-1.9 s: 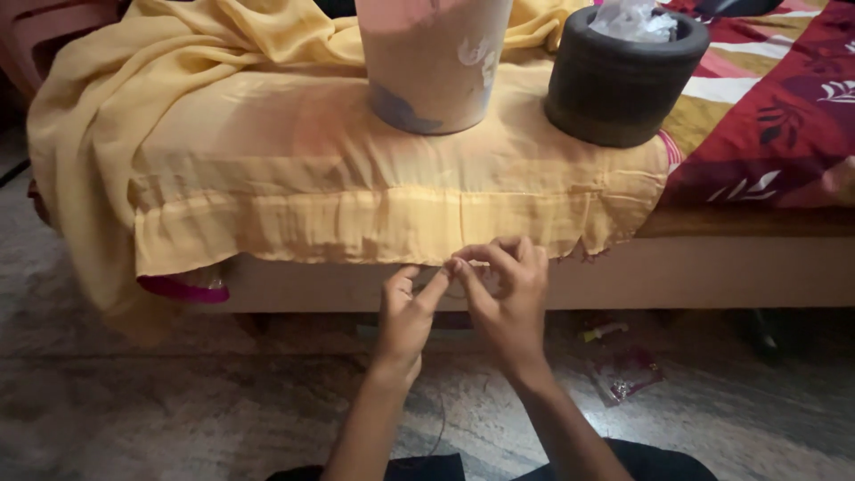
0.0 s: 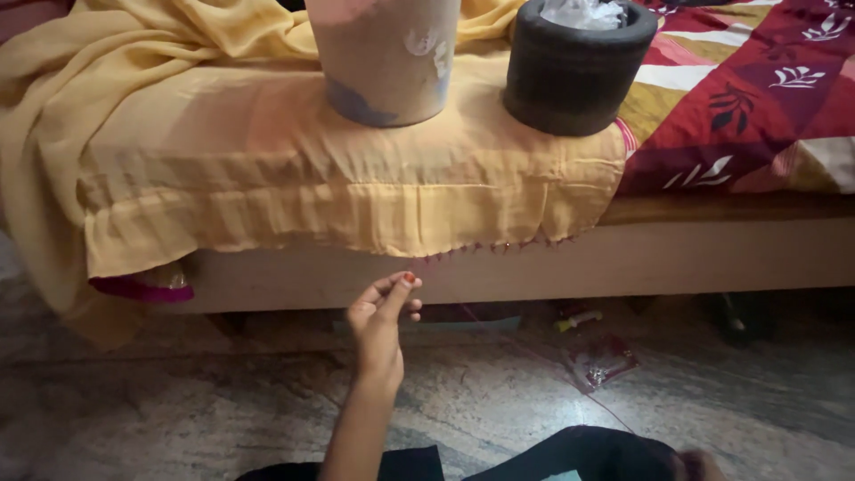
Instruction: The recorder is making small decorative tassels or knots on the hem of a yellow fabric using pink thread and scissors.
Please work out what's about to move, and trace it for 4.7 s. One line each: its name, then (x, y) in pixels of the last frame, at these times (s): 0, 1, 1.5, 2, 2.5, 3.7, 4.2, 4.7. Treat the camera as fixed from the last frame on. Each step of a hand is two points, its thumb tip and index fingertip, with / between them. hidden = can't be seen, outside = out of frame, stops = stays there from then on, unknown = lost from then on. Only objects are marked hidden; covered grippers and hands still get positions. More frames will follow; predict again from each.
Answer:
pink thread with needle: (514, 343) (429, 299) (430, 298) (418, 312) (421, 301) (423, 282) (425, 284) (419, 272)
left hand: (406, 280)/(409, 275) (426, 333)/(416, 331) (424, 334)/(420, 332) (408, 322)/(408, 318) (413, 327)/(412, 321) (412, 290)/(414, 294) (418, 300)/(421, 300) (406, 288)/(411, 288)

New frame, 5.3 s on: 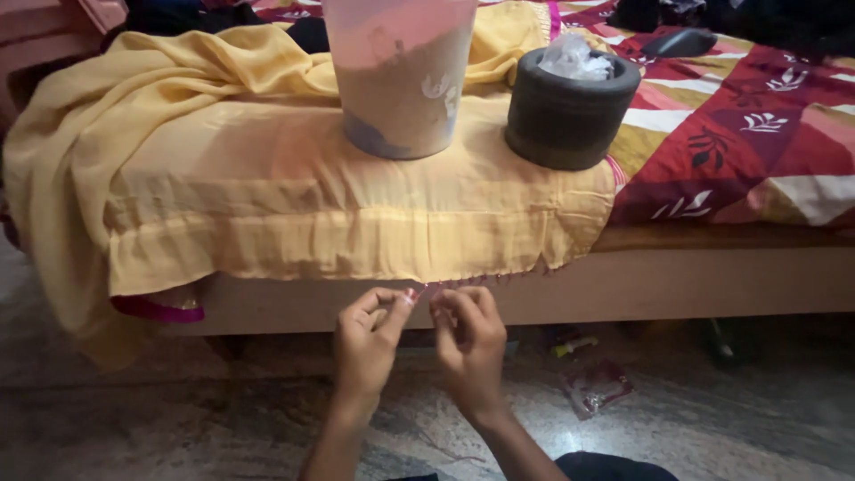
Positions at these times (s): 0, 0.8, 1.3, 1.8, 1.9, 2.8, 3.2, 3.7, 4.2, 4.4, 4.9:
pink thread with needle: (419, 294) (432, 279) (446, 278) (425, 276) (424, 278) (421, 297) (416, 297) (432, 291) (441, 286) (436, 287) (426, 300)
left hand: (406, 295)/(413, 302) (423, 269)/(428, 281) (438, 284)/(435, 278) (419, 273)/(427, 275) (418, 277)/(426, 279) (401, 305)/(402, 313) (406, 278)/(416, 293) (425, 293)/(428, 289) (430, 289)/(431, 283) (429, 288)/(431, 284) (406, 312)/(406, 306)
right hand: (437, 307)/(434, 300) (439, 318)/(428, 296) (451, 276)/(445, 277) (443, 286)/(436, 274) (437, 291)/(434, 274) (443, 299)/(431, 302) (440, 310)/(436, 298) (440, 301)/(439, 291) (463, 289)/(460, 282) (444, 297)/(444, 285) (439, 305)/(435, 300)

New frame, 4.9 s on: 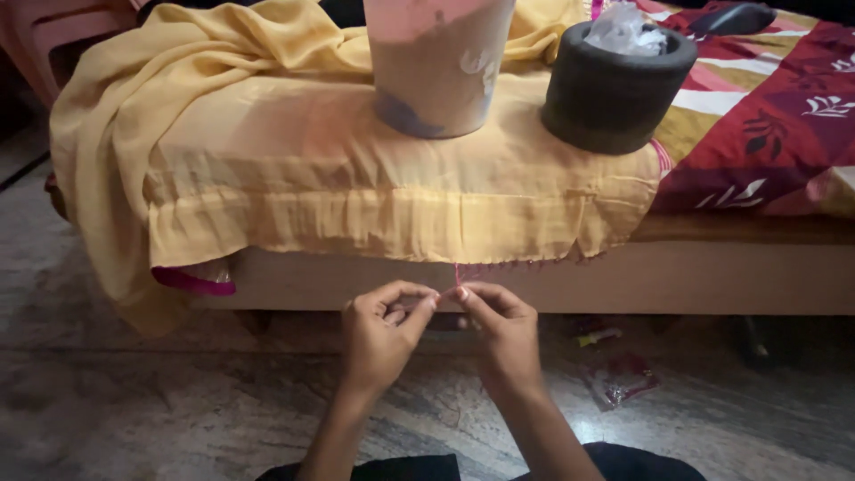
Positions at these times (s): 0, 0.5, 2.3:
pink thread with needle: (452, 287) (441, 290) (434, 272)
right hand: (464, 293)/(460, 288) (471, 281)/(463, 283) (606, 466)/(595, 452)

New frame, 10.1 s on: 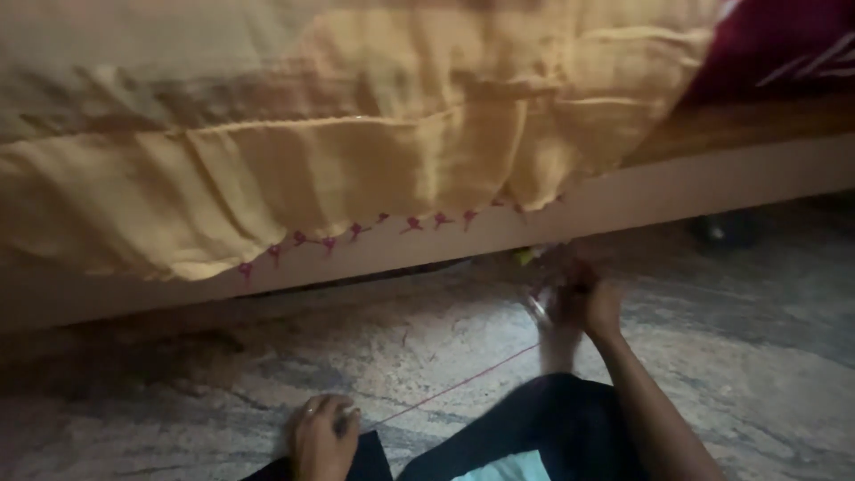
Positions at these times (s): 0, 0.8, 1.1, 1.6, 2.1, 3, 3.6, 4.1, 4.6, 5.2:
pink thread with needle: (452, 387) (429, 387) (443, 426) outside outside outside outside outside outside (270, 320)
left hand: (354, 413)/(347, 402) (383, 418)/(378, 388) outside/(400, 462) outside outside outside outside outside outside (141, 274)/(150, 276)
right hand: (574, 287)/(576, 275) (472, 373)/(463, 363) (427, 468)/(413, 457) outside outside outside outside outside outside (290, 309)/(286, 287)

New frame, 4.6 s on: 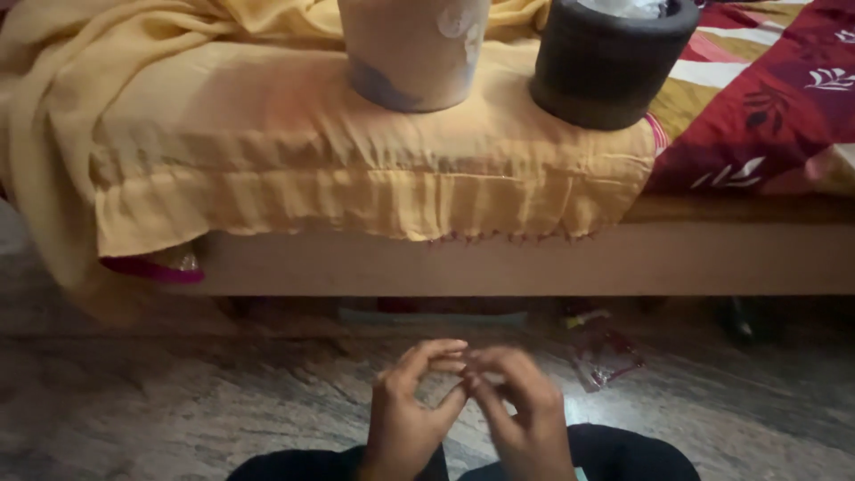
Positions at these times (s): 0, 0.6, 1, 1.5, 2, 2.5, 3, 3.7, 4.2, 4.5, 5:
pink thread with needle: (466, 373) (430, 294) (422, 270) (417, 268) (413, 269) (420, 259) (429, 326) (481, 315) (470, 314) (428, 292) (429, 311)
left hand: (465, 382)/(458, 344) (404, 253)/(403, 256) (406, 257)/(409, 259) (403, 258)/(407, 259) (404, 259)/(409, 258) (406, 258)/(412, 255) (404, 294)/(412, 285) (410, 271)/(419, 264) (403, 281)/(407, 275) (418, 301)/(421, 296) (420, 351)/(413, 346)
right hand: (474, 380)/(471, 362) (442, 289)/(439, 280) (426, 276)/(426, 270) (420, 275)/(418, 267) (421, 274)/(427, 264) (440, 265)/(442, 260) (463, 395)/(457, 398) (658, 460)/(663, 467) (626, 438)/(632, 435) (529, 358)/(520, 343) (466, 309)/(455, 301)

